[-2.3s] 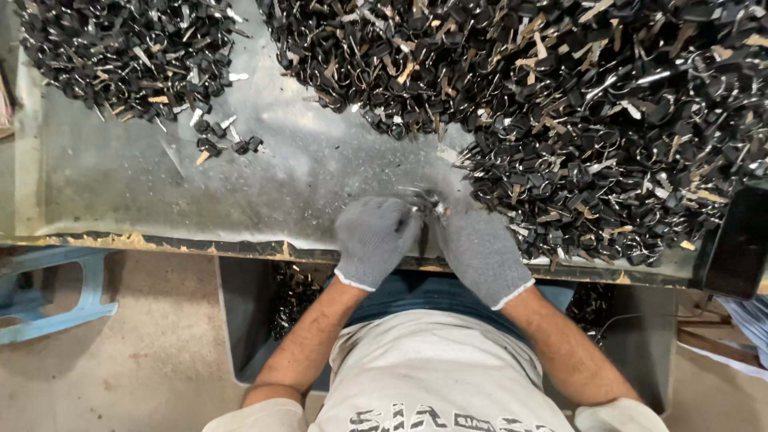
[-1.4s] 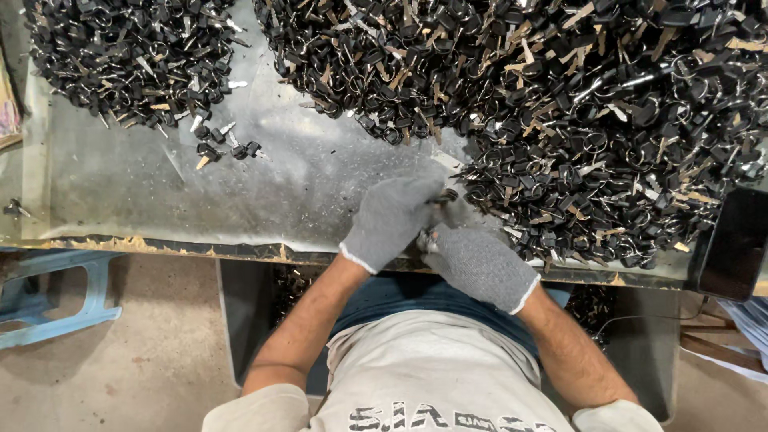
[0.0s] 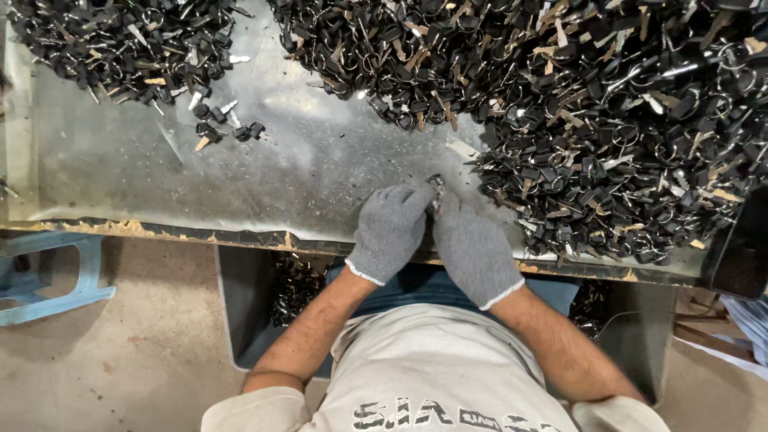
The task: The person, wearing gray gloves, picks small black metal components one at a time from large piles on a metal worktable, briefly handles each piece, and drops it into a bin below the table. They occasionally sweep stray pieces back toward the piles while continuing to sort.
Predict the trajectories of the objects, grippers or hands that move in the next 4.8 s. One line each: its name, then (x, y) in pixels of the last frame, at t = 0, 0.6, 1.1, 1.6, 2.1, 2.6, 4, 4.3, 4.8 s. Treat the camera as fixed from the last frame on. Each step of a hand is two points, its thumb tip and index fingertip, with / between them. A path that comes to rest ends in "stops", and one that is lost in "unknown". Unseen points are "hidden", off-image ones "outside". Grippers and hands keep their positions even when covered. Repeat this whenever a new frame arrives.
black-headed keys on a ring: (434, 187) (440, 196) (443, 197) (447, 181) (443, 184) (433, 188) (446, 190) (436, 193) (253, 145)
small metal lock cylinder: (437, 205) (440, 213) (424, 226) (446, 197) (440, 197) (439, 194) (448, 203) (448, 201) (451, 209)
left hand: (417, 209)/(427, 188) (425, 220)/(421, 206) (432, 188)/(445, 150) (424, 198)/(427, 179) (422, 202)/(428, 186) (419, 206)/(426, 188) (427, 216)/(422, 211) (420, 207)/(414, 203) (402, 162)/(395, 151)
right hand: (447, 219)/(458, 201) (446, 224)/(461, 220) (432, 245)/(449, 231) (448, 213)/(466, 199) (448, 225)/(462, 205) (446, 215)/(456, 199) (448, 220)/(457, 198) (451, 220)/(458, 186) (449, 227)/(463, 205)

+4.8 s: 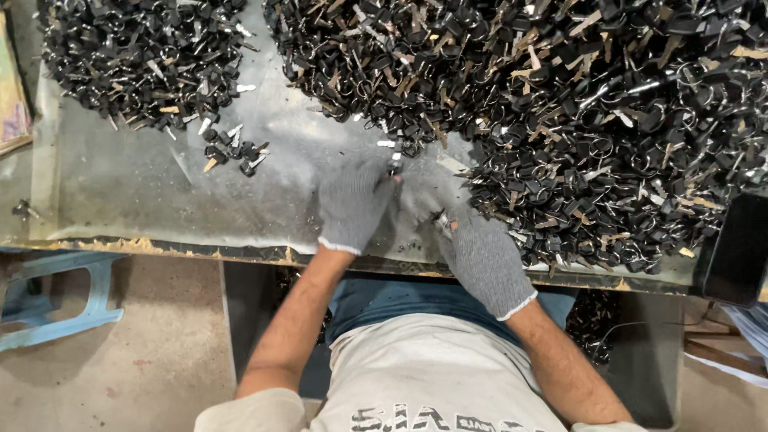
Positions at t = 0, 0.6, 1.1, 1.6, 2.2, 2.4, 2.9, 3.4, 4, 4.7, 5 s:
black-headed keys on a ring: (395, 168) (418, 198) (427, 211) (427, 202) (423, 176) (430, 192) (431, 191) (426, 195) (427, 196) (419, 202) (430, 208)
small metal lock cylinder: (442, 221) (437, 228) (442, 228) (429, 213) (448, 228) (449, 213) (436, 212) (435, 209) (434, 205) (429, 213) (442, 223)
left hand: (393, 177)/(386, 166) (429, 201)/(429, 180) (421, 221)/(416, 205) (416, 217)/(412, 203) (424, 202)/(429, 183) (419, 209)/(427, 189) (415, 217)/(416, 204) (414, 211)/(415, 202) (414, 220)/(418, 200) (411, 223)/(412, 193) (414, 223)/(411, 211)
right hand: (440, 238)/(453, 217) (443, 248)/(452, 226) (439, 241)/(451, 216) (440, 231)/(447, 214) (448, 245)/(459, 206) (446, 231)/(461, 214) (441, 225)/(449, 179) (446, 218)/(451, 206) (444, 218)/(452, 206) (428, 227)/(437, 220) (447, 241)/(453, 224)

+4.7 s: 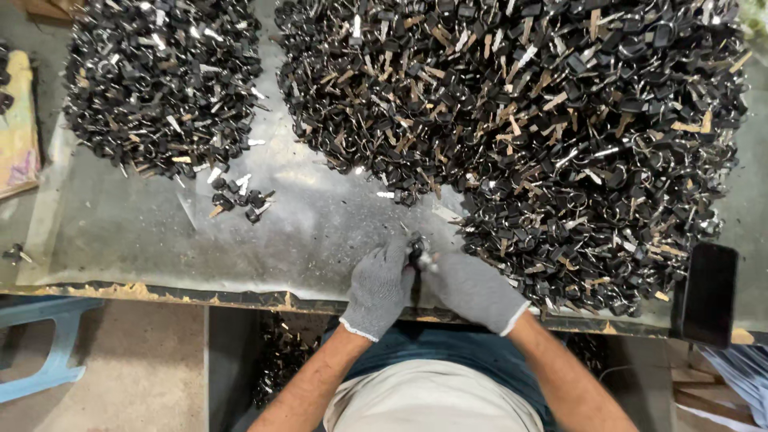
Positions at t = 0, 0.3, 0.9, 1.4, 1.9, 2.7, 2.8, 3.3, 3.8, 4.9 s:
black-headed keys on a ring: (415, 250) (426, 255) (429, 257) (429, 254) (428, 262) (423, 255) (424, 255) (424, 253) stops
small metal lock cylinder: (425, 260) (437, 269) (435, 265) (436, 263) (428, 273) (452, 261) (448, 265) (438, 267) (435, 263) (435, 258)
left hand: (408, 270)/(410, 241) (411, 269)/(408, 258) (417, 275)/(414, 269) (415, 274)/(413, 267) (416, 279)/(414, 274) (417, 273)/(405, 273) (417, 272)/(405, 273) (416, 270)/(409, 262) (412, 271)/(417, 257) (417, 267)/(421, 256)
right hand: (424, 273)/(432, 267) (442, 287)/(447, 271) (441, 277)/(447, 267) (437, 278)/(443, 249) (441, 287)/(445, 282) (452, 278)/(457, 272) (447, 278)/(452, 268) (443, 285)/(449, 273) (435, 280)/(438, 270) (440, 275)/(446, 256)

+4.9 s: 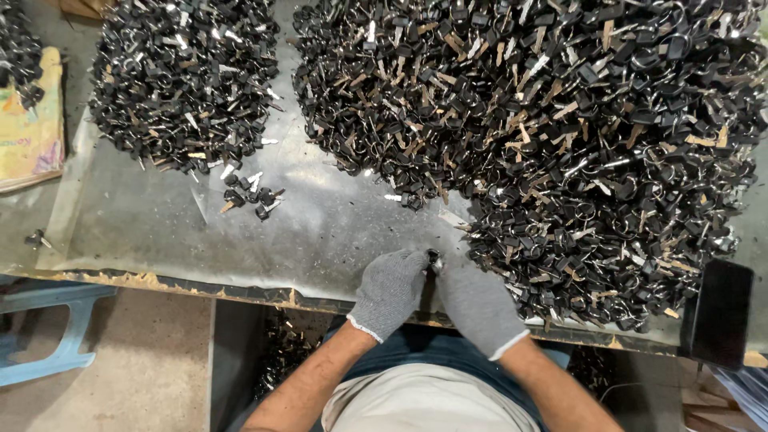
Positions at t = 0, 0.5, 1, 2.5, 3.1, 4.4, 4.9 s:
small metal lock cylinder: (438, 264) (435, 276) (448, 275) (458, 256) (434, 265) (440, 277) (452, 271)
left hand: (419, 273)/(424, 261) (415, 275)/(427, 249) (421, 277)/(419, 267) (422, 273)/(430, 252) (414, 273)/(419, 259) (424, 284)/(420, 280) (418, 275)/(417, 265)
right hand: (442, 281)/(449, 263) (439, 286)/(443, 273) (450, 288)/(450, 246) (456, 272)/(467, 266) (441, 270)/(448, 254) (446, 291)/(452, 275) (447, 284)/(454, 265)

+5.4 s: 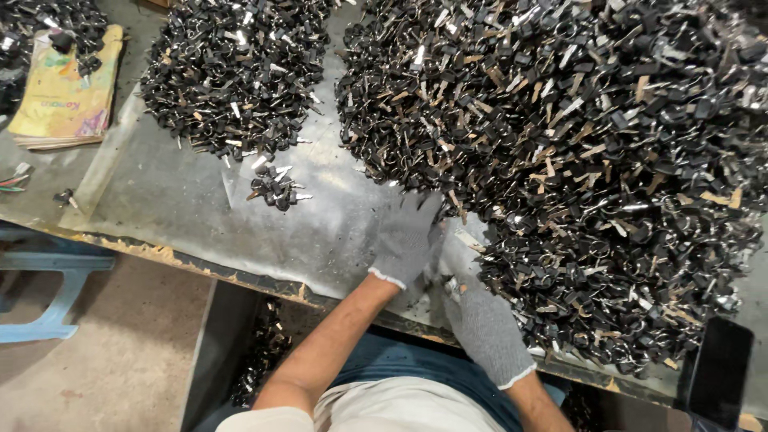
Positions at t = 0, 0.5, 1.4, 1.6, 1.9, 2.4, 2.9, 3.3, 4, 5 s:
black-headed keys on a ring: hidden hidden (452, 295) (456, 279) (458, 287) (453, 265) (441, 264) (449, 270) (439, 278) (445, 282)
small metal lock cylinder: (452, 286) (459, 286) (473, 291) (466, 285) (474, 282) (452, 298) (447, 278) (450, 281) hidden (450, 299)
left hand: (441, 226)/(438, 197) (422, 250)/(425, 231) (437, 306)/(448, 288) (437, 293)/(449, 275) (446, 301)/(460, 290) (437, 280)/(440, 262) (431, 283)/(435, 270) (433, 285)/(441, 265) (428, 285)/(436, 264) (433, 290)/(431, 278)
right hand: (448, 298)/(456, 284) (453, 299)/(465, 282) (458, 309)/(464, 285) (462, 304)/(470, 272) (465, 309)/(466, 268) (454, 306)/(462, 285) (449, 292)/(462, 275) (450, 294)/(460, 288) (449, 297)/(457, 289) (454, 310)/(466, 286)

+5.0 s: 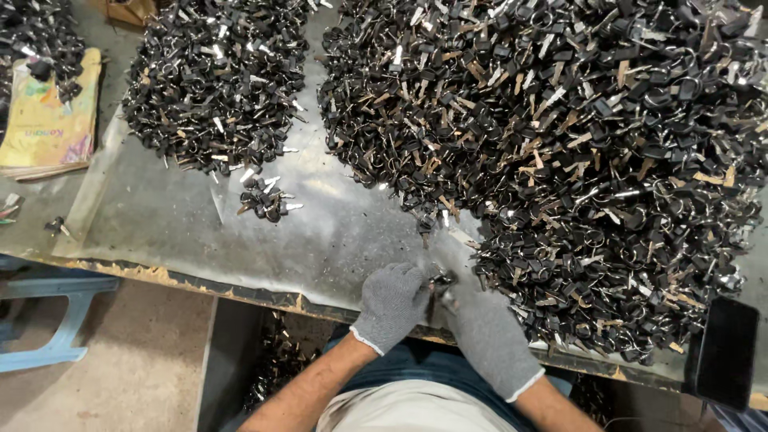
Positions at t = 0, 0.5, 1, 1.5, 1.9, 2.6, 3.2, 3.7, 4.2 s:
small metal lock cylinder: (448, 298) (449, 288) (451, 298) (447, 294) (448, 305) (446, 295) (444, 287) (448, 283) (450, 282)
left hand: (428, 290)/(426, 278) (430, 294)/(430, 288) (425, 288)/(415, 284) (425, 287)/(421, 271) (422, 292)/(413, 275) (445, 280)/(445, 263) (431, 289)/(434, 267) (429, 289)/(437, 267) (425, 297)/(428, 273)
right hand: (452, 309)/(462, 284) (452, 299)/(464, 294) (451, 311)/(463, 277) (445, 309)/(459, 289) (450, 317)/(457, 303) (451, 325)/(459, 319) (455, 301)/(462, 291) (453, 305)/(463, 284) (439, 301)/(448, 296)

